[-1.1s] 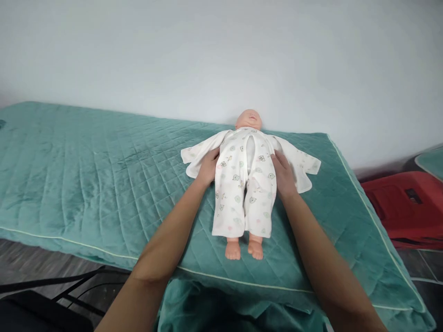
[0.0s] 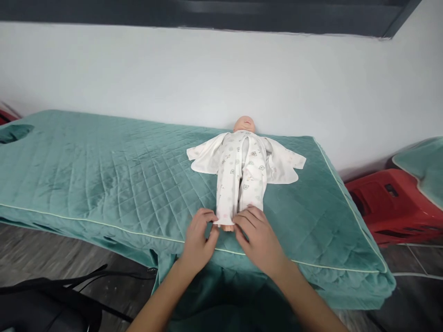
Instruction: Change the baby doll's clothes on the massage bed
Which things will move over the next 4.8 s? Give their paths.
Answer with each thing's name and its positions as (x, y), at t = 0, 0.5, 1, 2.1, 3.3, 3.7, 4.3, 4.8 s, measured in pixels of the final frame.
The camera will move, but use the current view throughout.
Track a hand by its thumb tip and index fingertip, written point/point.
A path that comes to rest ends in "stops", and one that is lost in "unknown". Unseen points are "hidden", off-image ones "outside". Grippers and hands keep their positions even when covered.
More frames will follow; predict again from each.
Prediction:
left hand: (215, 223)/(220, 222) (248, 215)/(252, 209) (244, 212)/(247, 214) (223, 218)/(227, 216) (226, 180)/(231, 174) (232, 182)/(234, 177) (235, 173)/(234, 177) (235, 176)/(237, 171)
right hand: (240, 225)/(234, 227) (258, 215)/(255, 210) (262, 220)/(258, 214) (238, 216)/(235, 218) (257, 185)/(251, 175) (257, 184)/(251, 180) unknown

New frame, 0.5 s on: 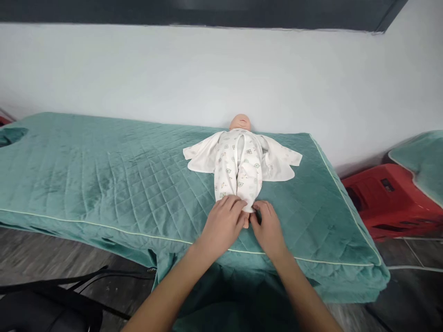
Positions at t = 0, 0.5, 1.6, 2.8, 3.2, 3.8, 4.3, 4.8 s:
left hand: (243, 213)/(248, 207) (240, 210)/(242, 212) (219, 216)/(223, 214) (223, 179)/(227, 173) (228, 181)/(230, 176) (231, 172)/(230, 175) (231, 175)/(234, 170) (229, 175)/(231, 173)
right hand: (254, 213)/(251, 208) (258, 218)/(253, 212) (234, 214)/(231, 217) (253, 183)/(247, 173) (253, 182)/(247, 178) unknown

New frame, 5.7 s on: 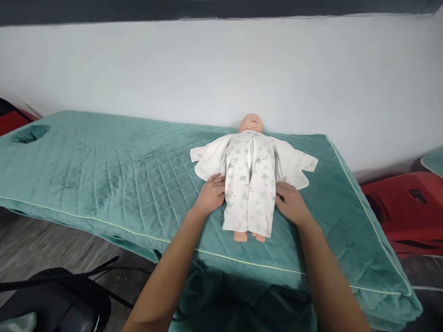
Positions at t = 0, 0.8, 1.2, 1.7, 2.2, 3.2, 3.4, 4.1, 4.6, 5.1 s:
left hand: (223, 192)/(230, 197) (229, 200)/(237, 198) (216, 183)/(225, 182) (202, 168)/(197, 164) (221, 161)/(221, 162) (245, 124)/(242, 120) (241, 121)/(241, 118) (245, 128)/(246, 131) (248, 128)/(250, 130) (247, 132)/(249, 132)
right hand: (274, 193)/(272, 198) (259, 202)/(253, 195) (277, 186)/(272, 186) (293, 177)/(304, 177) (257, 173)/(259, 178) (255, 135)/(260, 135) (258, 135)/(260, 139) (257, 129)/(252, 131) (253, 131)/(251, 130) (251, 133)/(248, 131)

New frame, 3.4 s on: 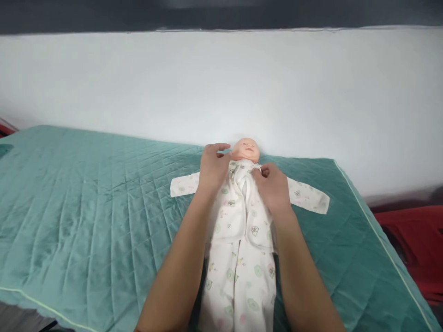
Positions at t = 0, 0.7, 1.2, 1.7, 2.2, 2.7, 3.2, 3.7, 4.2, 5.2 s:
left hand: (234, 155)/(234, 148) (239, 162)/(240, 164) (243, 162)/(246, 164) (241, 166)/(245, 166) (242, 167)/(246, 161) (243, 169)/(242, 158) (240, 171)/(246, 163) (239, 171)/(248, 167) (242, 169)/(246, 173) (240, 167)/(242, 172)
right hand: (256, 170)/(259, 174) (255, 164)/(249, 165) (250, 166)/(247, 163) (247, 169)/(243, 165) (246, 172)/(245, 166) (245, 173)/(245, 167) (247, 172)/(246, 166) (254, 172)/(247, 169) stops

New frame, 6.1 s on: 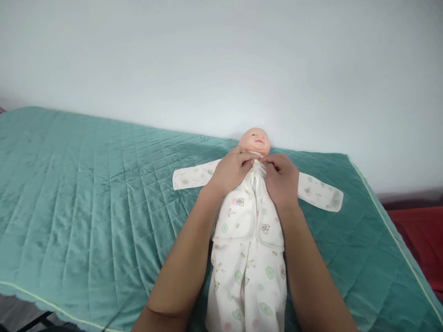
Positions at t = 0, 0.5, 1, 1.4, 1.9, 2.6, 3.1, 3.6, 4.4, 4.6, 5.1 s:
left hand: (252, 160)/(264, 158) (250, 161)/(260, 162) (252, 159)/(256, 158) (250, 157)/(259, 158) (248, 156)/(257, 155) (249, 175)/(254, 180) (253, 172)/(251, 178) (258, 176)/(260, 177) (256, 179)/(258, 178) (255, 179)/(255, 177) (257, 179)/(252, 178)
right hand: (272, 165)/(260, 163) (271, 167)/(257, 164) (262, 164)/(254, 161) (263, 165)/(257, 161) (267, 163)/(261, 159) (256, 180)/(266, 184) (260, 174)/(267, 186) (262, 182)/(262, 186) (265, 179)/(265, 181) (262, 178)/(260, 178) (253, 184)/(255, 182)

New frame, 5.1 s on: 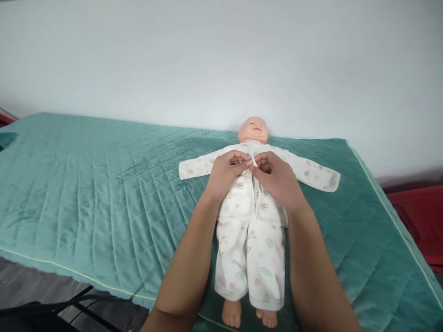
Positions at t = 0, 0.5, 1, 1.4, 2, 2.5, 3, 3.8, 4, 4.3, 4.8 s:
left hand: (254, 162)/(250, 162) (259, 161)/(252, 161) (253, 164)/(249, 161) (253, 185)/(253, 187) (253, 185)/(250, 187) (256, 183)/(253, 184) (256, 183)/(251, 183) (248, 189)/(250, 186) (247, 189)/(250, 187) (252, 181)/(246, 186) (249, 184)/(244, 184)
right hand: (251, 167)/(252, 165) (251, 169)/(253, 163) (254, 173)/(254, 160) (254, 190)/(266, 191) (262, 184)/(274, 195) (255, 179)/(263, 194) (256, 174)/(257, 186) (257, 170)/(257, 182) (257, 173)/(256, 183) (256, 173)/(259, 185) (257, 182)/(256, 181)

